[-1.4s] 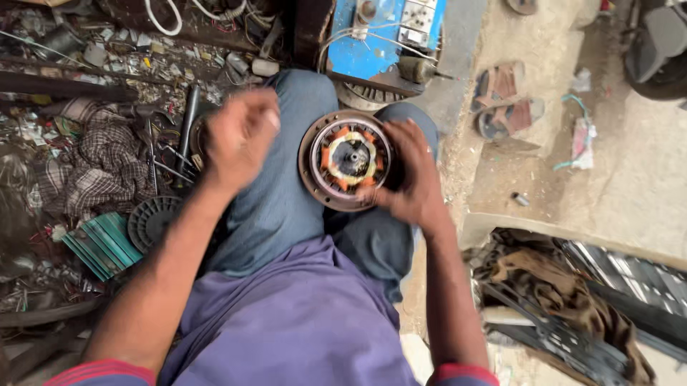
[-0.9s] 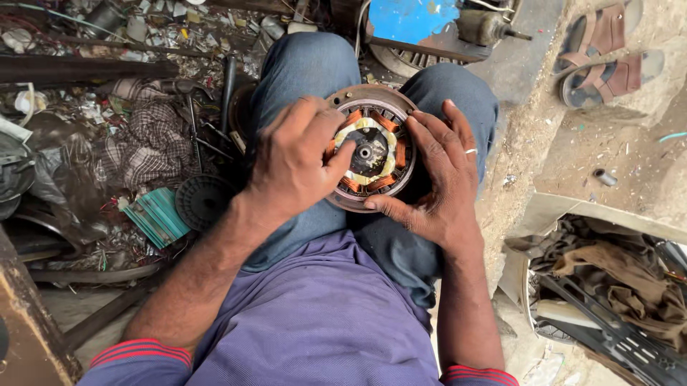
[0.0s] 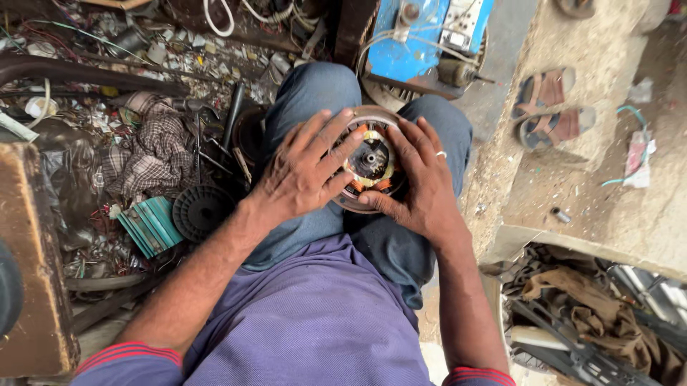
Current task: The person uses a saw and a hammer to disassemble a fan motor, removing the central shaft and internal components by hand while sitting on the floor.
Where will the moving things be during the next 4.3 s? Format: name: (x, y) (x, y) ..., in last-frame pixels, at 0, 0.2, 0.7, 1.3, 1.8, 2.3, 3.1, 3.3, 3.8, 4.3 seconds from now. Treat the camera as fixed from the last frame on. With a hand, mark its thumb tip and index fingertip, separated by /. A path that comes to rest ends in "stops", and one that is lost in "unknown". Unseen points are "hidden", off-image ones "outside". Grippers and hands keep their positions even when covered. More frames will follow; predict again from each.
round fan motor with copper windings: (368, 159) (358, 167) (373, 163) (374, 180) (414, 174) (457, 191) (470, 198) (462, 196) (411, 192) (386, 185)
round tan motor cover: (252, 134) (252, 134) (252, 134) (252, 134) (254, 144) (316, 162) (290, 141) (269, 132) (259, 147) (174, 199)
left hand: (351, 176)/(356, 134) (314, 172)/(302, 120) (214, 164)/(209, 161) (273, 160)/(275, 158) (289, 165)/(291, 162) (334, 179)/(335, 175) (296, 153)/(298, 150) (274, 141)/(277, 138) (269, 151)/(266, 146) (215, 189)/(205, 177)
right hand: (359, 201)/(391, 128) (352, 207)/(376, 132) (365, 175)/(409, 135) (357, 197)/(381, 137) (414, 168)/(446, 140) (467, 182)/(494, 161) (481, 190)/(510, 166) (473, 188)/(503, 163) (398, 216)/(422, 162) (358, 195)/(401, 139)

